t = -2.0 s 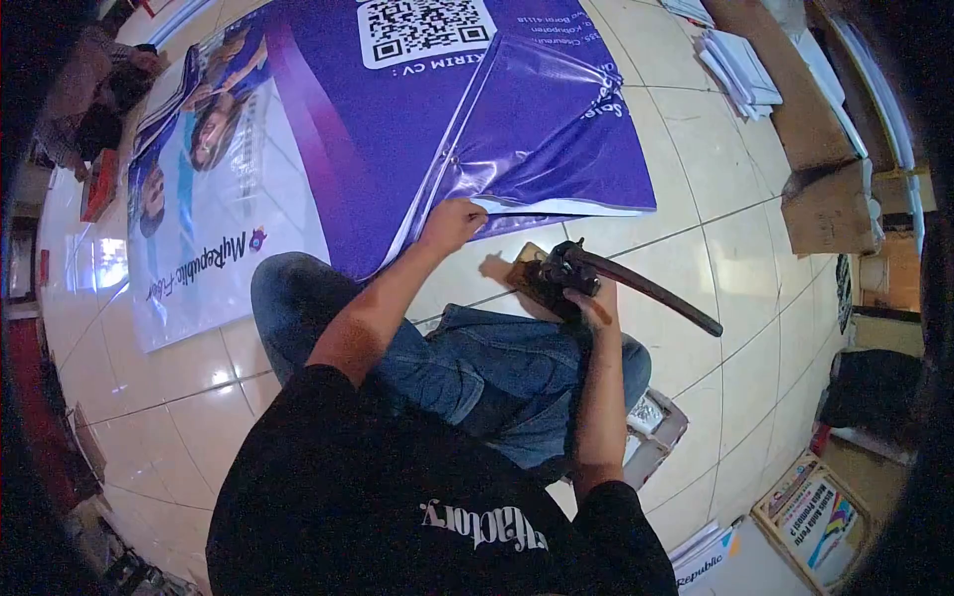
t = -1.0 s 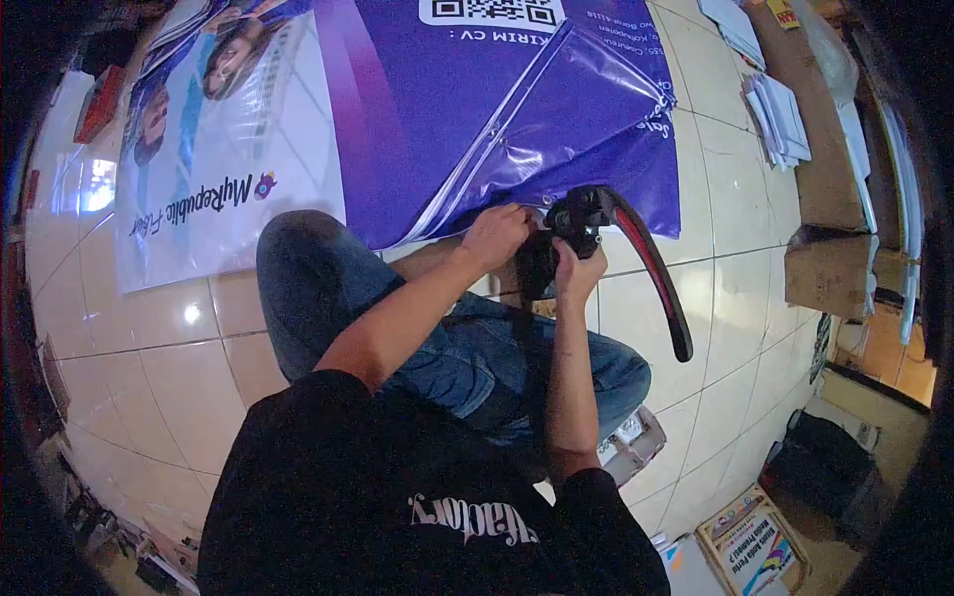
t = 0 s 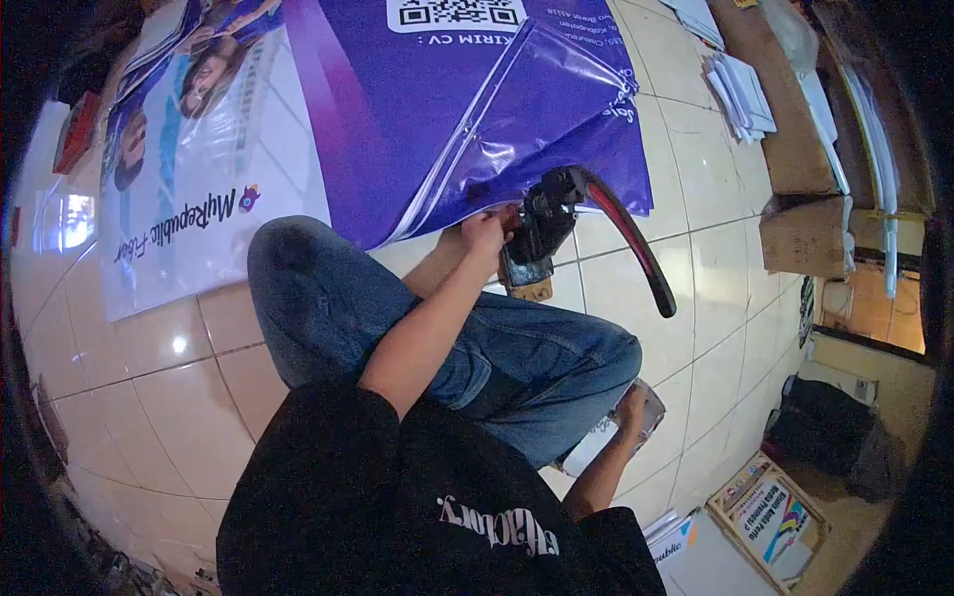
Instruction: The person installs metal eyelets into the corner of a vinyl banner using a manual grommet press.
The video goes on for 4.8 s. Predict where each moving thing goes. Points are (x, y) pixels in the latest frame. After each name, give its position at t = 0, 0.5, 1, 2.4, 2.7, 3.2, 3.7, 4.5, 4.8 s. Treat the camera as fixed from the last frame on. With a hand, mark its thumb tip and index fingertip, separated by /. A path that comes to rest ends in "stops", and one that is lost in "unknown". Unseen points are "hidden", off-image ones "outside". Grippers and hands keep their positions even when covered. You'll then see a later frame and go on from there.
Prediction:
purple and white vinyl banner: (395, 122) (392, 124) (393, 126) (377, 133) (375, 136) stops
left hand: (506, 210)/(512, 206) (512, 206)/(514, 199) (513, 209)/(503, 203) (516, 211)/(505, 207) (517, 222)/(510, 219) (513, 214)/(518, 218) (515, 218)/(516, 227) stops
right hand: (615, 387)/(616, 389) (619, 385)/(622, 385) (647, 347)/(651, 331) (559, 196)/(553, 189) (550, 203)/(546, 194) (560, 210)/(548, 206) (555, 219)/(550, 210) (551, 202)/(544, 196) (553, 203)/(546, 194)

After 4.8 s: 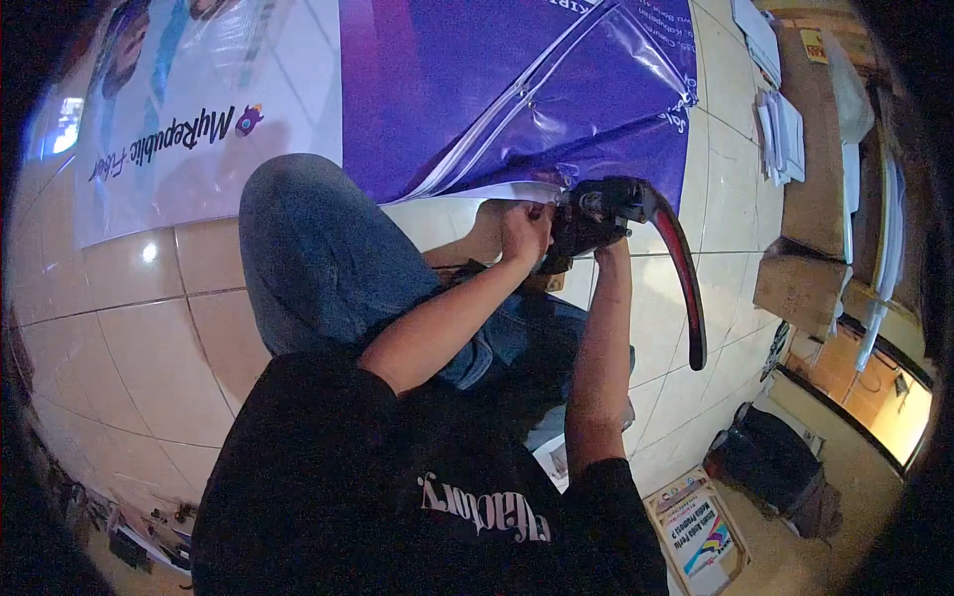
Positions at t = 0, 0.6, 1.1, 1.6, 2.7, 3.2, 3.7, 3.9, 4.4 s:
purple and white vinyl banner: (411, 77) (425, 78) (434, 79) (430, 76) (432, 79) (436, 77) (438, 78) (441, 76) (478, 87)
left hand: (552, 203)/(550, 220) (556, 206)/(555, 216) (556, 204)/(551, 213) (552, 198)/(549, 209) (555, 201)/(549, 211) (553, 203)/(545, 207) (550, 202)/(542, 204) (552, 203)/(545, 205) (599, 261)/(595, 257)
right hand: (595, 199)/(588, 187) (692, 296)/(699, 277) (646, 307)/(652, 289) (643, 305)/(652, 289) (646, 304)/(652, 288) (643, 303)/(649, 287) (636, 302)/(639, 288) (637, 301)/(633, 290) (652, 310)/(630, 294)

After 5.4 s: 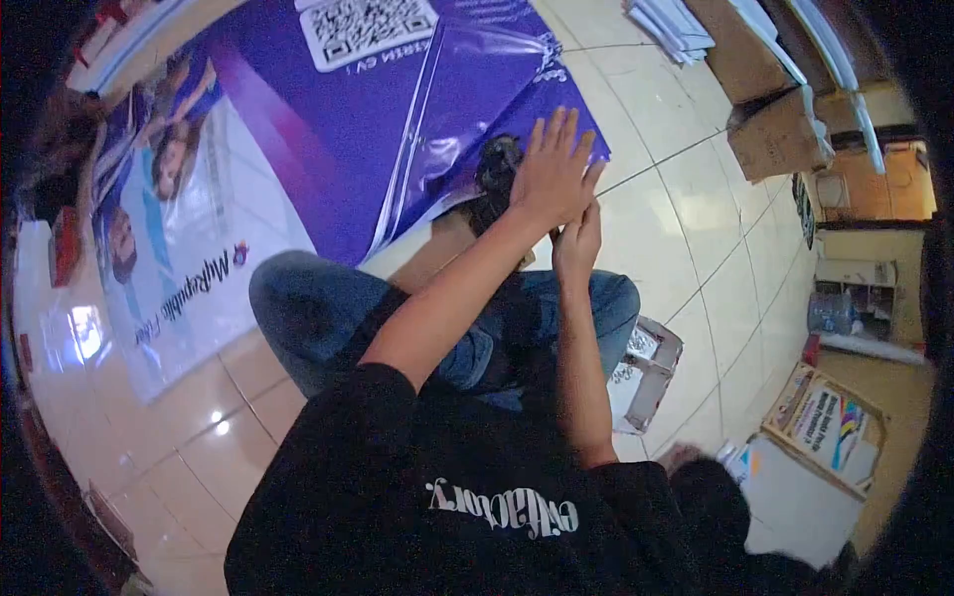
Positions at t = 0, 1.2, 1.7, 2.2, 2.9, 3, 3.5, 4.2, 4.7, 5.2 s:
manual grommet press with long lever: (504, 182) (535, 247) (534, 247) (538, 245) (538, 245) (538, 245) (538, 245) (528, 244) (531, 245) (537, 241)
purple and white vinyl banner: (343, 149) (399, 110) (373, 112) (352, 112) (377, 137) (375, 132) (340, 139) (352, 143) (358, 138) (360, 136)
left hand: (597, 164)/(588, 131) (520, 177)/(529, 162) (401, 77)/(407, 92) (434, 181)/(412, 169) (467, 216)/(455, 202) (466, 218)/(464, 212) (467, 201)/(465, 176) (460, 188)/(455, 188) (463, 190)/(457, 191) (459, 203)/(466, 204)
right hand: (587, 205)/(585, 191) (556, 255)/(547, 235) (548, 253)/(537, 233) (624, 287)/(629, 268) (604, 382)/(607, 372) (611, 388)/(621, 371) (636, 389)/(639, 385) (514, 221)/(506, 217) (527, 234)/(507, 230) (554, 258)/(542, 226)

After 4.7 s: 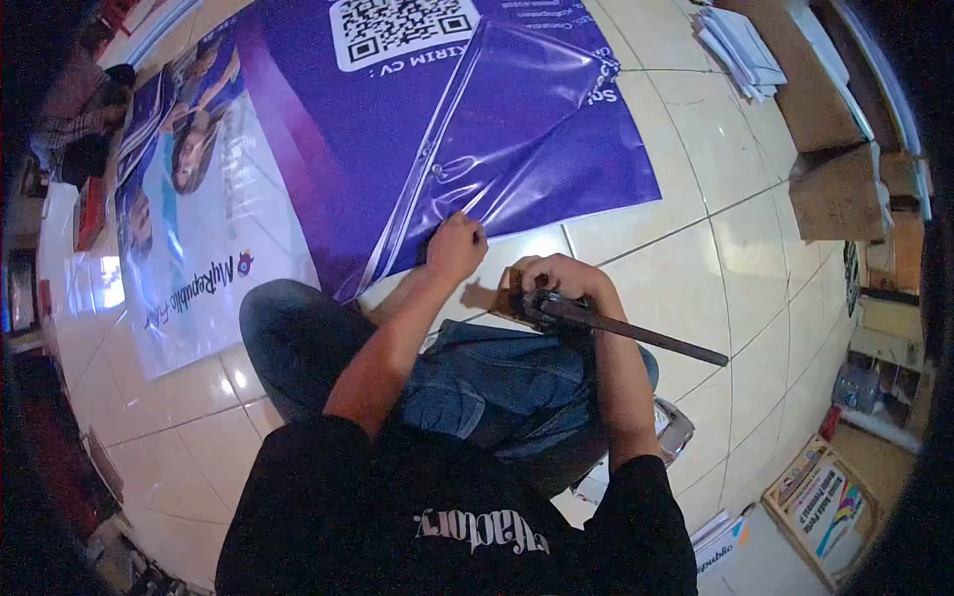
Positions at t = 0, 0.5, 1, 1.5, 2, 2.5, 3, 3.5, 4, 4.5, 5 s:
manual grommet press with long lever: (549, 307) (553, 309) (543, 304) (537, 241) (527, 231) (531, 225) (528, 234) stops
purple and white vinyl banner: (365, 161) (365, 161) (361, 156) (355, 165) (355, 168) (357, 169) (364, 173) (359, 170) (351, 174) (340, 174) (343, 179)
left hand: (481, 232)/(474, 231) (472, 248)/(482, 250) (473, 232)/(478, 236) (485, 224)/(485, 219) (491, 224)/(492, 228) (495, 230)/(497, 236) (489, 239)/(497, 238) (488, 238)/(495, 236) (494, 238)/(499, 233) (500, 242)/(501, 245) (498, 233)/(502, 241)
right hand: (544, 297)/(523, 289) (567, 337)/(560, 297) (551, 326)/(549, 296) (530, 243)/(534, 237) (513, 239)/(521, 235) (518, 231)/(526, 229) (527, 265)/(553, 232) (644, 413)/(649, 407) (669, 417)/(668, 423) (559, 225)/(558, 213) (543, 203)/(534, 198)

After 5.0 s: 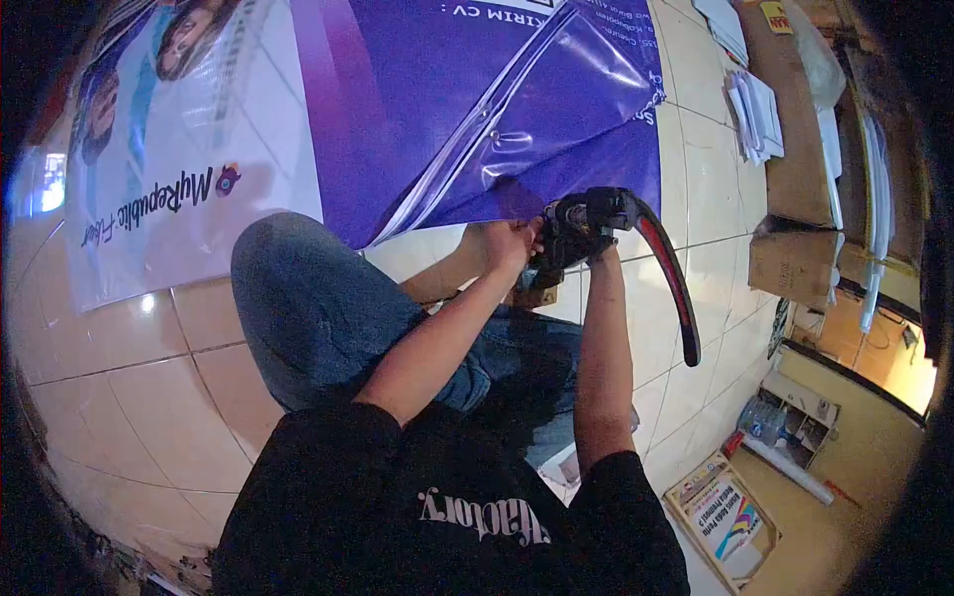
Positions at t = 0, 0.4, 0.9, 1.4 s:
manual grommet press with long lever: (575, 232) (575, 232) (591, 236) (598, 245)
right hand: (586, 204)/(575, 195) (585, 202)/(574, 193) (708, 287)/(679, 276) (636, 308)/(635, 294)

